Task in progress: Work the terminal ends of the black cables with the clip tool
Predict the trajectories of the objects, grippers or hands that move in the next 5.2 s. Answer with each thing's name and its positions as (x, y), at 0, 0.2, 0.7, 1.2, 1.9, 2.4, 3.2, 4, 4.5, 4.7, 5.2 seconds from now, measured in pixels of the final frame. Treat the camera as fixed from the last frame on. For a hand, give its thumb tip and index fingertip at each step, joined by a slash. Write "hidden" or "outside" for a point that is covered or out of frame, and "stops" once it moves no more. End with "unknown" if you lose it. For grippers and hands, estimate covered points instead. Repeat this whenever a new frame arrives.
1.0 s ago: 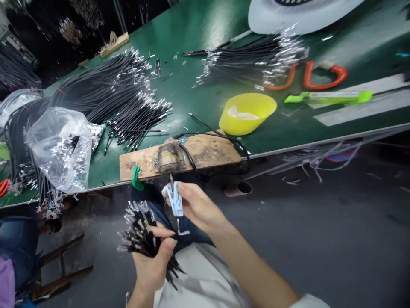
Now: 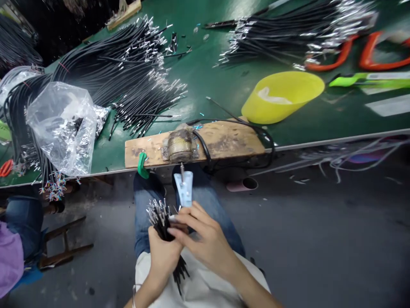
bundle of short black cables: (168, 238) (171, 242) (164, 238) (165, 234) (160, 229) (154, 220) (160, 234) (162, 237) (165, 236) (163, 237) (156, 230)
left hand: (184, 230)/(179, 223) (186, 234)/(179, 228) (184, 226)/(179, 227) (176, 210)/(172, 223) (182, 222)/(178, 226) (179, 220)/(168, 217) (175, 223)/(176, 227) (176, 223)/(176, 229) (185, 229)/(174, 240) (180, 222)/(180, 233) (185, 228)/(177, 229)
right hand: (174, 224)/(172, 227) (178, 220)/(182, 233) (182, 210)/(189, 226) (189, 212)/(176, 209) (190, 216)/(180, 220) (188, 170)/(175, 184) (183, 214)/(179, 217) (182, 210)/(181, 218) (181, 212)/(184, 223) (187, 219)/(182, 225) (196, 177)/(183, 191)

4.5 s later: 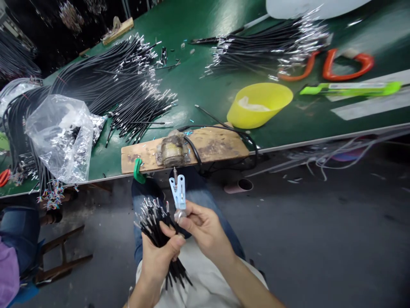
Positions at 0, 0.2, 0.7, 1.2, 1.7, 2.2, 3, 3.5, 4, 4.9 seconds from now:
bundle of short black cables: (161, 240) (160, 241) (153, 234) (155, 224) (161, 239) (166, 244) (164, 242) (165, 245) (164, 242) (151, 231)
left hand: (181, 232)/(171, 243) (176, 225)/(176, 236) (180, 231)/(173, 232) (176, 219)/(165, 219) (181, 227)/(186, 227) (179, 230)/(175, 232) (169, 221)/(172, 233) (172, 221)/(170, 231) (171, 224)/(172, 236) (176, 227)/(173, 228)
right hand: (176, 214)/(179, 226) (182, 221)/(177, 227) (186, 180)/(177, 194) (190, 171)/(172, 188) (174, 215)/(173, 219) (169, 220)/(168, 225) (179, 216)/(173, 216) (177, 219)/(172, 201) (177, 218)/(178, 210) (185, 183)/(182, 192)

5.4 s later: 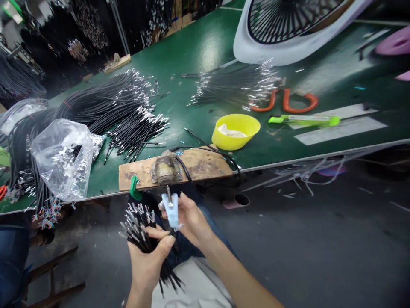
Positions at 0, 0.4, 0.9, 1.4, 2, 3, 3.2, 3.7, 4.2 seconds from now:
bundle of short black cables: (149, 244) (151, 254) (154, 260) (158, 260) (157, 259) (153, 253) (147, 255) (148, 248) (155, 259)
left hand: (170, 233)/(167, 237) (163, 238)/(166, 227) (169, 246)/(168, 251) (165, 241)/(169, 257) (175, 246)/(174, 264) (177, 247)/(178, 251) (171, 251)/(170, 252) (171, 237)/(171, 240) (168, 243)/(171, 232)
right hand: (177, 192)/(165, 209) (185, 217)/(188, 230) (173, 231)/(177, 250) (171, 233)/(172, 239) (178, 236)/(175, 236) (176, 236)/(183, 239) (170, 198)/(179, 212) (180, 194)/(163, 208) (171, 243)/(175, 251)

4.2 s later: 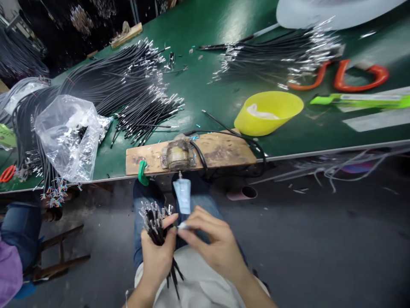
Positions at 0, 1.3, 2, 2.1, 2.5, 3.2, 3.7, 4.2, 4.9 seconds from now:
bundle of short black cables: (161, 241) (167, 249) (168, 243) (167, 242) (166, 242) (161, 239) (155, 235) (155, 225) (150, 231)
left hand: (175, 227)/(178, 217) (182, 240)/(182, 240) (178, 221)/(176, 237) (179, 220)/(171, 234) (174, 223)/(176, 236) (175, 220)/(172, 232) (182, 235)/(175, 235) (182, 217)/(178, 220) (160, 211)/(157, 206)
right hand: (179, 228)/(182, 235) (184, 218)/(184, 217) (187, 218)/(181, 222) (185, 219)/(186, 226) (189, 223)/(180, 226) (185, 216)/(181, 220) (190, 186)/(186, 197) (191, 170)/(175, 189) (170, 234)/(166, 232)

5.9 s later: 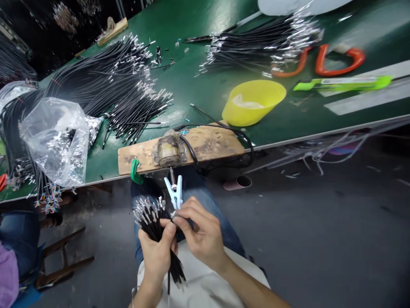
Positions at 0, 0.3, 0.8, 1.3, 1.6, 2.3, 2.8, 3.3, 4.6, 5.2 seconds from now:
bundle of short black cables: (159, 238) (161, 237) (160, 237) (161, 237) (160, 234) (154, 224) (156, 235) (158, 240) (155, 234) (150, 225)
left hand: (172, 221)/(173, 229) (172, 220)/(178, 234) (175, 223)/(176, 233) (167, 220)/(175, 233) (175, 223)/(173, 233) (177, 215)/(173, 218) (173, 221)/(173, 211) (180, 230)/(173, 233) (176, 229)/(174, 231) (176, 215)/(173, 217)
right hand: (176, 213)/(176, 227) (179, 212)/(172, 216) (178, 215)/(179, 225) (181, 214)/(181, 222) (178, 217)/(179, 226) (176, 172)/(174, 190) (189, 198)/(196, 216) (176, 214)/(181, 231) (180, 215)/(177, 218) (181, 170)/(169, 192)

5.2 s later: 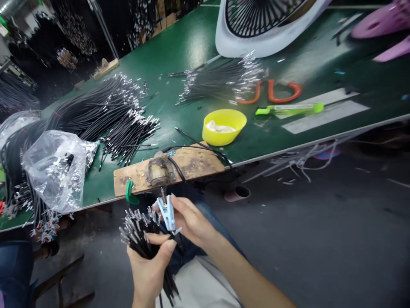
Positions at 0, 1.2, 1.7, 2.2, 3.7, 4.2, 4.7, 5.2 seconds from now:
bundle of short black cables: (147, 249) (158, 263) (160, 266) (160, 264) (146, 248) (151, 258) (158, 265) (161, 266)
left hand: (171, 237)/(169, 239) (175, 247)/(172, 257) (167, 245)/(172, 258) (172, 250)/(173, 258) (170, 241)/(165, 242) (170, 246)/(170, 239) (174, 249)/(172, 254) (169, 246)/(172, 262)
right hand: (170, 192)/(162, 213) (170, 235)/(173, 251) (172, 237)/(174, 244) (177, 239)/(179, 248) (164, 197)/(160, 206) (186, 205)/(187, 214) (170, 237)/(173, 253) (173, 238)/(171, 244)

